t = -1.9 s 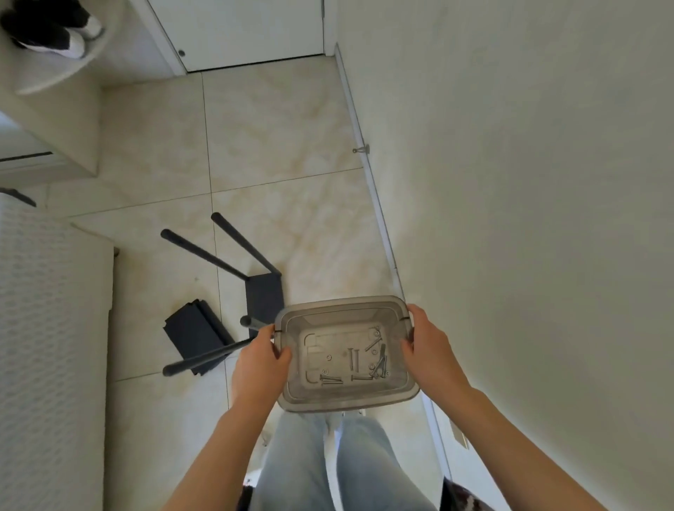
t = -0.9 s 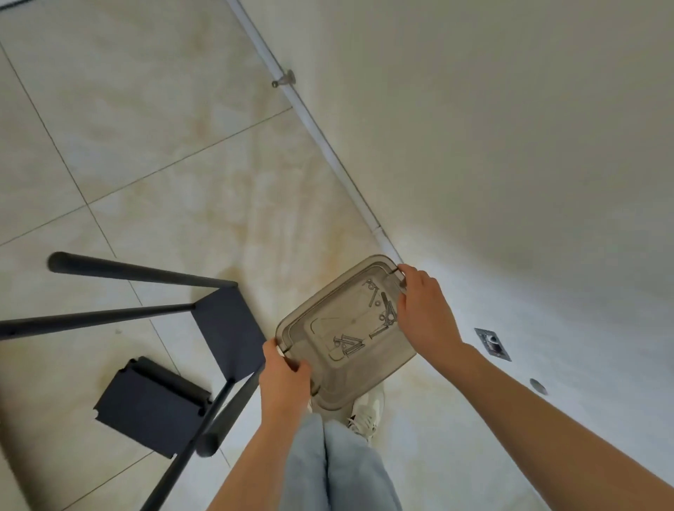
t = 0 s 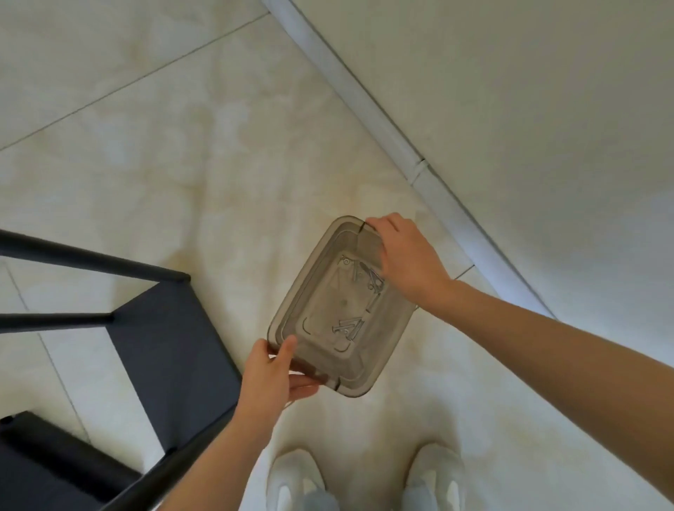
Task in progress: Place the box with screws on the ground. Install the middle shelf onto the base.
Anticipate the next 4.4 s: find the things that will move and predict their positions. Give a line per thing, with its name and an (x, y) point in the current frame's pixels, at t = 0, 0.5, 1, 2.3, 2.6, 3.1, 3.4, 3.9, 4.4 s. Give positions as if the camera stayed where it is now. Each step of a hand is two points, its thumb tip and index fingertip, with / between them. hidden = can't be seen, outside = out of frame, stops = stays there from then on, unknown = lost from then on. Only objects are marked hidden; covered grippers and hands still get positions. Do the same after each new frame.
black four-post rack base: (171, 358) (171, 358) (171, 358) (171, 358) (171, 358) (171, 358) (139, 345) (143, 344) (164, 361)
left hand: (293, 337)/(293, 350) (303, 352)/(308, 357) (301, 326)/(282, 308) (270, 400)/(269, 379) outside/(230, 492) outside outside outside outside
right hand: (390, 250)/(370, 216) (369, 244)/(345, 221) (385, 305)/(413, 274) (352, 303)/(361, 259) (284, 372)/(278, 319) outside outside outside outside

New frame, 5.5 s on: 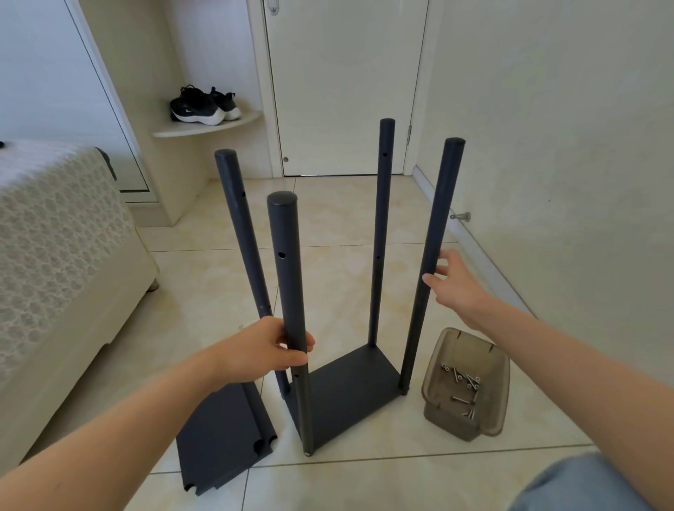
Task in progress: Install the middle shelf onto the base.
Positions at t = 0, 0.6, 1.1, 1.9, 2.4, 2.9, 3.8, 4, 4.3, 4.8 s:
black notched shelf panel: (221, 432) (221, 432) (221, 432) (221, 432) (213, 416) (213, 409) (158, 369) (193, 363) (244, 377) (302, 340)
left hand: (307, 353)/(314, 343) (260, 320)/(266, 306) (263, 321)/(266, 311) (165, 449)/(166, 451) (199, 475)/(189, 475) (195, 458)/(192, 454) (74, 360)/(89, 351) (57, 341)/(78, 342) (108, 352)/(125, 362) (154, 369)/(172, 369)
right hand: (426, 276)/(432, 254) (411, 287)/(416, 259) (422, 300)/(439, 293) (280, 434)/(288, 439) (245, 443)/(254, 440) (249, 430)/(257, 421) (248, 370)/(235, 365) (294, 351)/(277, 347) (352, 358)/(334, 351) (422, 341)/(400, 321)

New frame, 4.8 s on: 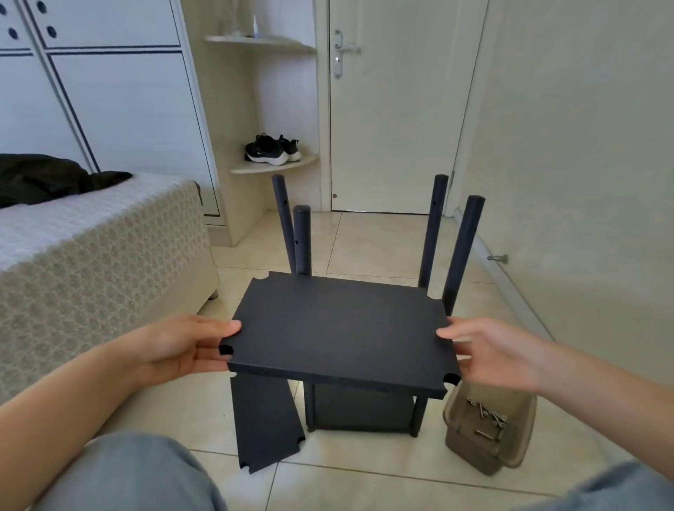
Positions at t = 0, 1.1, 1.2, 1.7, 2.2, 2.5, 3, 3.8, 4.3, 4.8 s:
black notched shelf panel: (341, 331) (384, 212) (383, 205) (381, 155) (382, 172) (383, 186) (382, 189) (376, 204) (378, 214) (378, 222)
left hand: (244, 329)/(248, 338) (273, 205)/(272, 234) (267, 197)/(270, 222) (277, 147)/(292, 155) (293, 170)/(308, 177) (301, 190)/(309, 194) (303, 195)/(312, 202) (295, 201)/(303, 208) (291, 216)/(306, 220) (288, 222)/(305, 225)
right hand: (434, 341)/(419, 327) (494, 186)/(491, 187) (494, 180)/(493, 180) (484, 145)/(481, 150) (470, 166)/(465, 169) (463, 172)/(455, 180) (459, 175)/(453, 183) (461, 194)/(454, 198) (461, 203)/(454, 208) (460, 213)/(454, 214)

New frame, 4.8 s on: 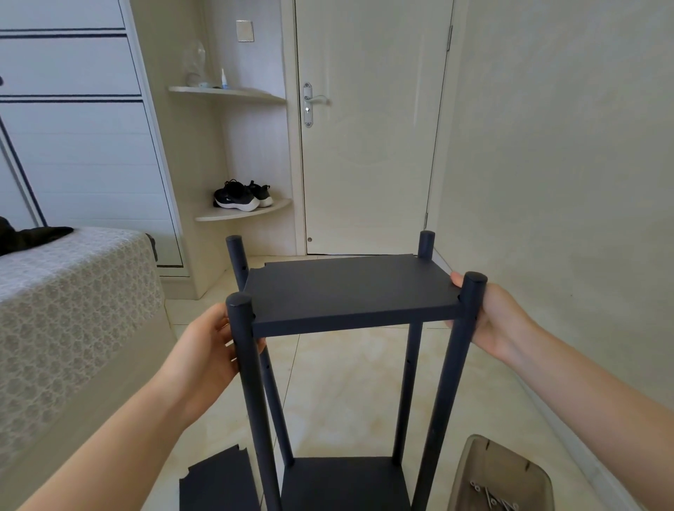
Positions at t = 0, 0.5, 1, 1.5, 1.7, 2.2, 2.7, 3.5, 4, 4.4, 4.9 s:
black notched shelf panel: (352, 290) (350, 291) (350, 290) (356, 297) (356, 294) (358, 302) (355, 295) (359, 297) (355, 294) (355, 290) (354, 309)
left hand: (237, 303)/(260, 304) (237, 300)/(257, 302) (241, 299)/(258, 302) (240, 304)/(259, 308) (231, 305)/(252, 302) (241, 323)/(256, 324) (238, 301)/(262, 309) (237, 296)/(267, 308) (231, 263)/(259, 283) (264, 278)/(266, 288) (264, 298)/(263, 294)
right hand: (448, 279)/(440, 280) (448, 281)/(440, 281) (449, 285)/(442, 282) (452, 293)/(445, 293) (457, 294)/(445, 293) (442, 310)/(447, 303) (451, 306)/(444, 298) (465, 307)/(458, 301) (447, 318)/(432, 310) (446, 315)/(430, 303) (448, 330)/(434, 318)

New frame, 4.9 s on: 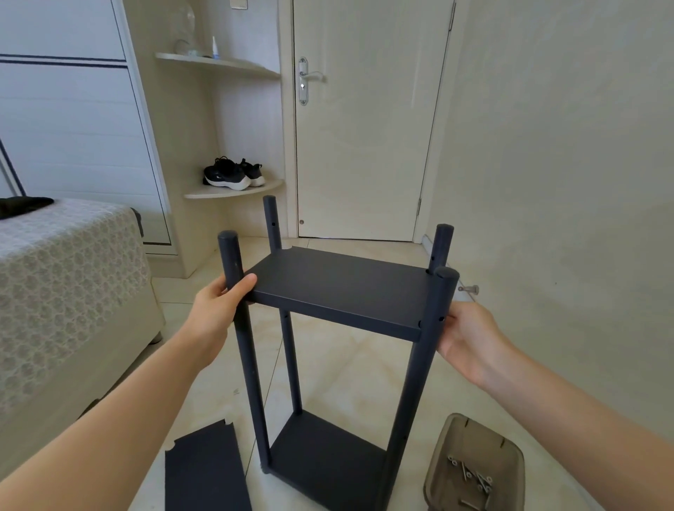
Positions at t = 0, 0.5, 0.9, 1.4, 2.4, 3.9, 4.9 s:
black notched shelf panel: (341, 288) (339, 310) (339, 330) (339, 349) (334, 371) (333, 374) (335, 357)
left hand: (250, 274)/(250, 271) (257, 296)/(254, 290) (260, 319)/(255, 311) (264, 349)/(260, 336) (261, 366)/(247, 362) (374, 418)/(372, 399) (383, 385)/(377, 374)
right hand: (434, 311)/(420, 298) (432, 331)/(417, 320) (429, 351)/(412, 341) (423, 364)/(405, 358) (409, 399)/(393, 393) (391, 430)/(388, 401) (406, 379)/(395, 360)

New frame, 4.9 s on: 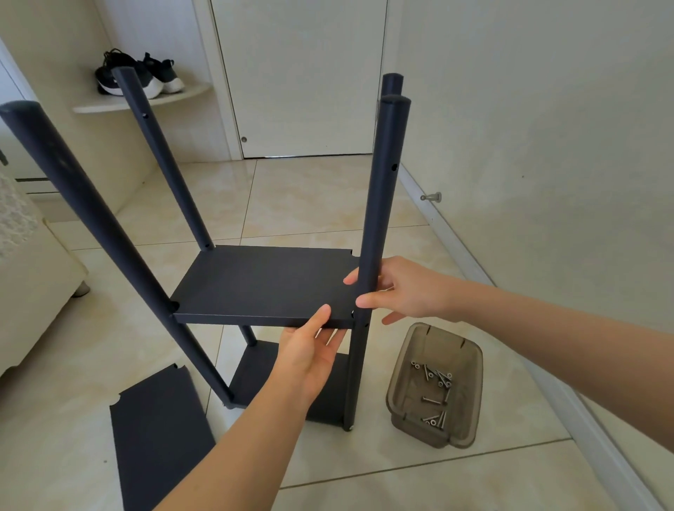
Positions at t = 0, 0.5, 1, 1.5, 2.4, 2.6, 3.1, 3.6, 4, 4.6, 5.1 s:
black notched shelf panel: (269, 284) (280, 285) (279, 288) (278, 290) (282, 291) (281, 291) (280, 294) (277, 294) stops
silver screw: (431, 400) (431, 400) (431, 400) hidden hidden hidden hidden (398, 345) (392, 349) (384, 353) (381, 356)
left hand: (331, 308)/(324, 297) (343, 315)/(334, 300) (339, 319)/(333, 305) (336, 320)/(330, 305) (338, 322)/(331, 305) (339, 323)/(331, 305) (337, 324)/(328, 307) stops
right hand: (356, 299)/(344, 279) (373, 313)/(368, 296) (431, 352)/(426, 342) (430, 390)/(429, 393) (433, 399)/(423, 394) (430, 402)/(423, 400) (414, 373)/(413, 368) (400, 341)/(406, 341) (386, 368)/(397, 357) (382, 377)/(390, 364) (378, 380)/(375, 373)

